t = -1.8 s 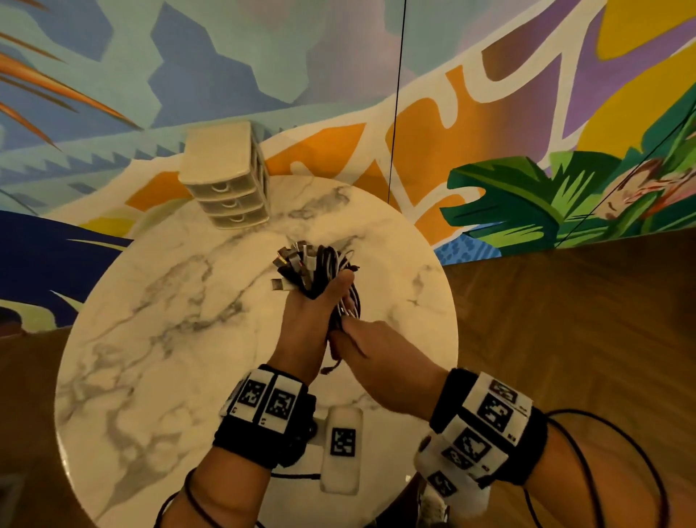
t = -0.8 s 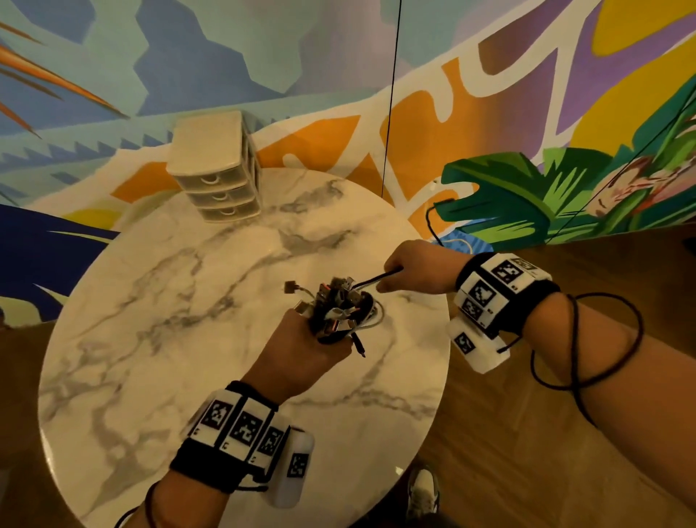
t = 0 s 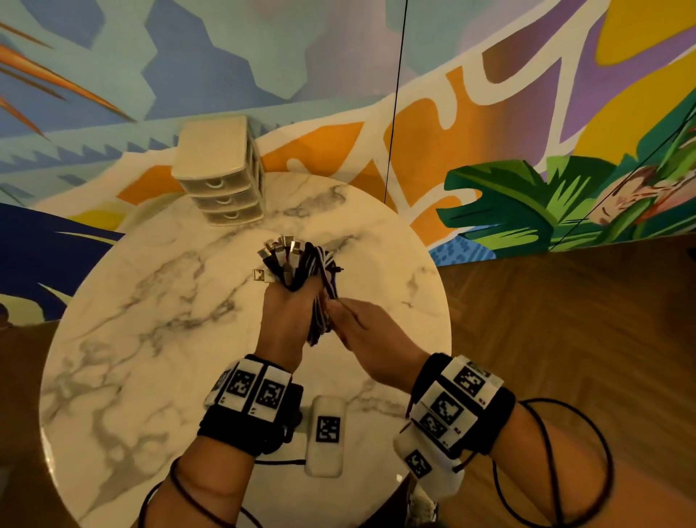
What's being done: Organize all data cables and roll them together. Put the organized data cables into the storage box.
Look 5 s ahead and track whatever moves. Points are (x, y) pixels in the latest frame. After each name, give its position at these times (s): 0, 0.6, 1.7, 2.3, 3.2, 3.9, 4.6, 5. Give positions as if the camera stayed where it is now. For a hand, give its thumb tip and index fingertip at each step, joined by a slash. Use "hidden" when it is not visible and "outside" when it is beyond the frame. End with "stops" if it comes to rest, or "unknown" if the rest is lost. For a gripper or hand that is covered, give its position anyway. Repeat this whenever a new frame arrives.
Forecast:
bundle of black and white data cables: (311, 281) (323, 309) (311, 309) (287, 299) (286, 262) (202, 247) (173, 249) (155, 245)
left hand: (315, 273)/(324, 274) (324, 319)/(322, 308) (319, 312)/(325, 299) (277, 299)/(268, 316) (286, 266)/(282, 246) (199, 248)/(207, 243) (171, 251)/(175, 246) (152, 247)/(154, 240)
right hand: (327, 300)/(342, 335) (363, 352)/(371, 369) (332, 303)/(315, 318) (292, 284)/(308, 274) (291, 249)/(300, 236) (200, 244)/(215, 226) (215, 217)/(218, 225) (232, 243)/(229, 211)

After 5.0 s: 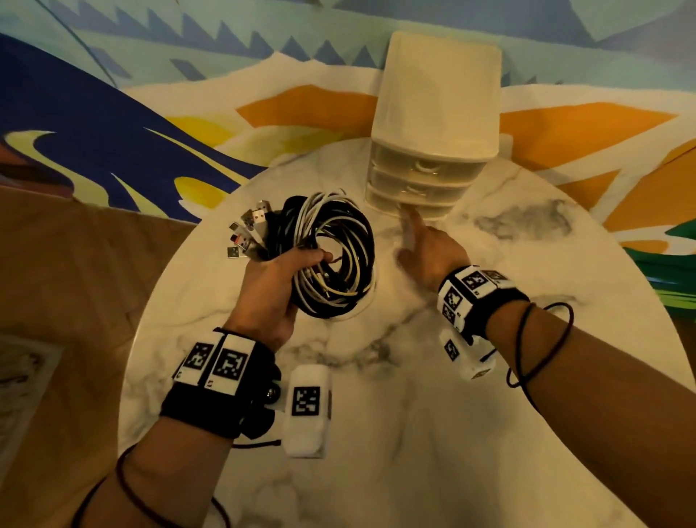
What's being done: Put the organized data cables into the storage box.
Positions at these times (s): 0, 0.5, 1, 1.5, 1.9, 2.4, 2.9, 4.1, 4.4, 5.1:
bundle of black and white data cables: (323, 254) (377, 242) (412, 251) (401, 238) (381, 215) (376, 226) (381, 217) (393, 235) (397, 250) (400, 257)
clear plastic drawer: (409, 208) (428, 258) (419, 272) stops
left hand: (318, 255)/(324, 244) (375, 242)/(381, 237) (411, 249)/(418, 251) (409, 240)/(403, 238) (391, 240)/(396, 234) (399, 240)/(382, 222) (399, 239)/(384, 216) (400, 250)/(376, 225) (395, 240)/(373, 236) (397, 242)/(393, 204)
right hand: (398, 251)/(406, 199) (409, 303)/(410, 275) (455, 291)/(456, 267) (414, 267)/(428, 232) (396, 240)/(395, 196) (387, 222)/(367, 208) (382, 224)/(364, 224) (401, 242)/(392, 209) (402, 246)/(395, 214) (398, 252)/(399, 207)

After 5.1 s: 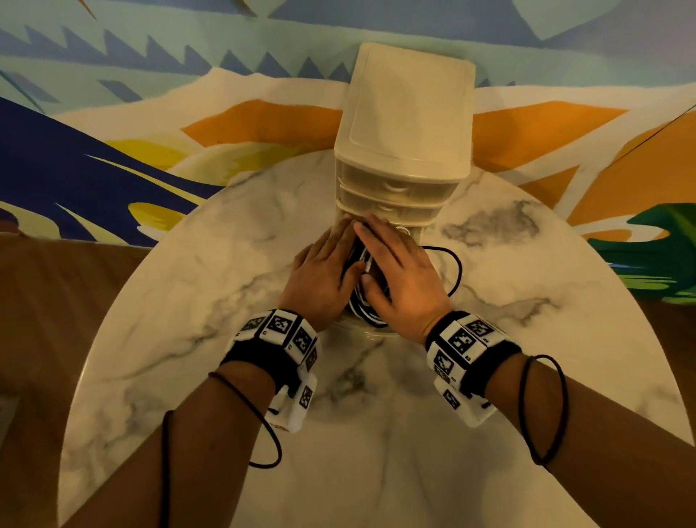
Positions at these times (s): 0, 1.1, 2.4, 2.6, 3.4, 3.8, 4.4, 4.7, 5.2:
bundle of black and white data cables: (365, 278) (379, 278) (381, 275) stops
left hand: (361, 262)/(354, 220) (364, 265)/(355, 221) (365, 266)/(350, 218) (367, 269)/(369, 230) (368, 269)/(372, 236) (369, 271)/(374, 235) (368, 270)/(370, 233) (368, 269)/(362, 228) (369, 279)/(382, 254)
right hand: (363, 273)/(359, 224) (390, 234)/(392, 238) (410, 238)/(400, 230) (415, 232)/(433, 226) (441, 257)/(448, 255) (441, 212)/(440, 223) (396, 246)/(396, 251) (385, 256)/(386, 252) (395, 251)/(382, 240)

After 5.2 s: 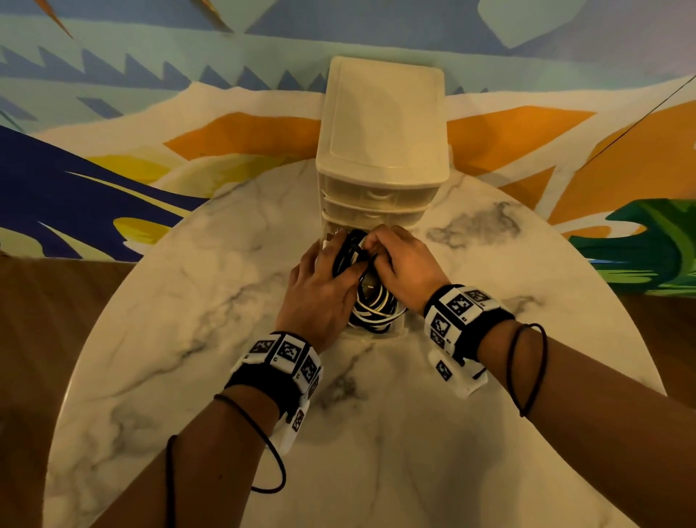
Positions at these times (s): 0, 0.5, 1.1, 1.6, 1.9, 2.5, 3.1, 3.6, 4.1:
right hand: (380, 256)/(367, 246) (420, 256)/(417, 255) (396, 254)/(408, 270) (367, 248)/(374, 248) (408, 255)/(407, 254) (400, 265)/(392, 255) (402, 243)/(408, 260) (379, 231)/(380, 238) (372, 236)/(386, 261)

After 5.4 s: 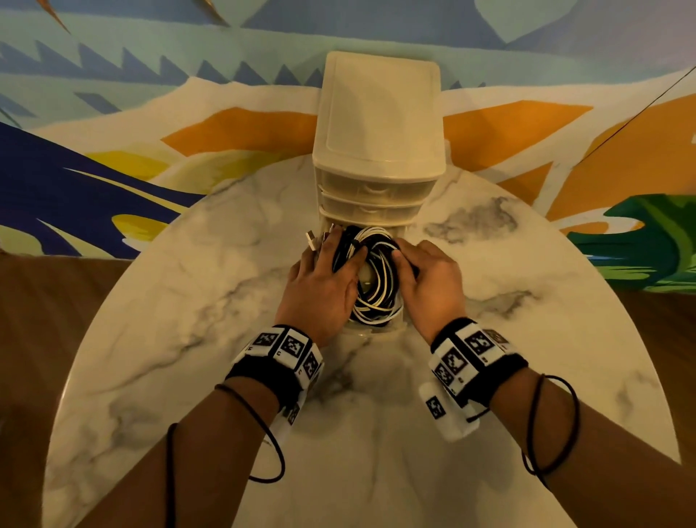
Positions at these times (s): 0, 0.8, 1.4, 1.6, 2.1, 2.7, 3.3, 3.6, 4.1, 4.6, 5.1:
bundle of black and white data cables: (371, 274) (365, 270) (354, 275) (353, 274) (351, 277) (351, 279) (350, 282) stops
left hand: (355, 282)/(362, 251) (387, 295)/(365, 242) (388, 305)/(355, 234) (383, 308)/(353, 241) (332, 242)/(339, 234) (334, 234)/(336, 229) (334, 232)/(320, 249) (324, 230)/(315, 242) (333, 233)/(334, 240) (336, 230)/(326, 248) (339, 236)/(327, 255)
right hand: (398, 252)/(388, 242) (374, 259)/(369, 245) (352, 270)/(346, 228) (354, 269)/(353, 224) (359, 271)/(357, 227) (360, 260)/(352, 239) (357, 266)/(347, 237) (360, 273)/(350, 245) (361, 278)/(350, 245) (364, 271)/(350, 242) (362, 274)/(347, 236)

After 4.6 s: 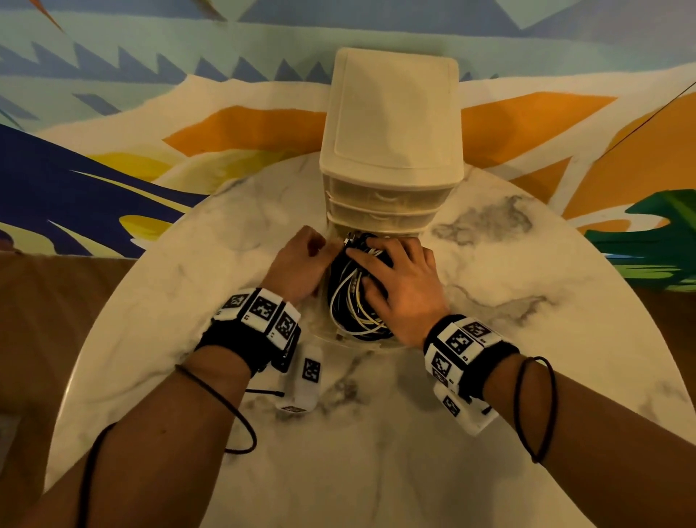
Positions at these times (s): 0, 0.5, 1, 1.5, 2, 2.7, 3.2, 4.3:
bundle of black and white data cables: (358, 290) (359, 289) (358, 289) (360, 283) (371, 284) (384, 263) (391, 256) (383, 248)
clear plastic drawer: (362, 310) (362, 310) (362, 310) (362, 310) (378, 313) (386, 284) (395, 274) (396, 270)
left hand: (339, 233)/(328, 251) (342, 239)/(329, 259) (345, 240)/(328, 263) (359, 280)/(325, 245) (398, 334)/(368, 267) (398, 294)/(377, 240) (409, 301)/(381, 241) (382, 275)/(359, 265)
right hand: (368, 277)/(354, 246) (366, 280)/(351, 239) (365, 281)/(352, 241) (366, 289)/(356, 252) (381, 294)/(371, 248) (380, 319)/(390, 239) (400, 315)/(413, 252) (403, 291)/(413, 257)

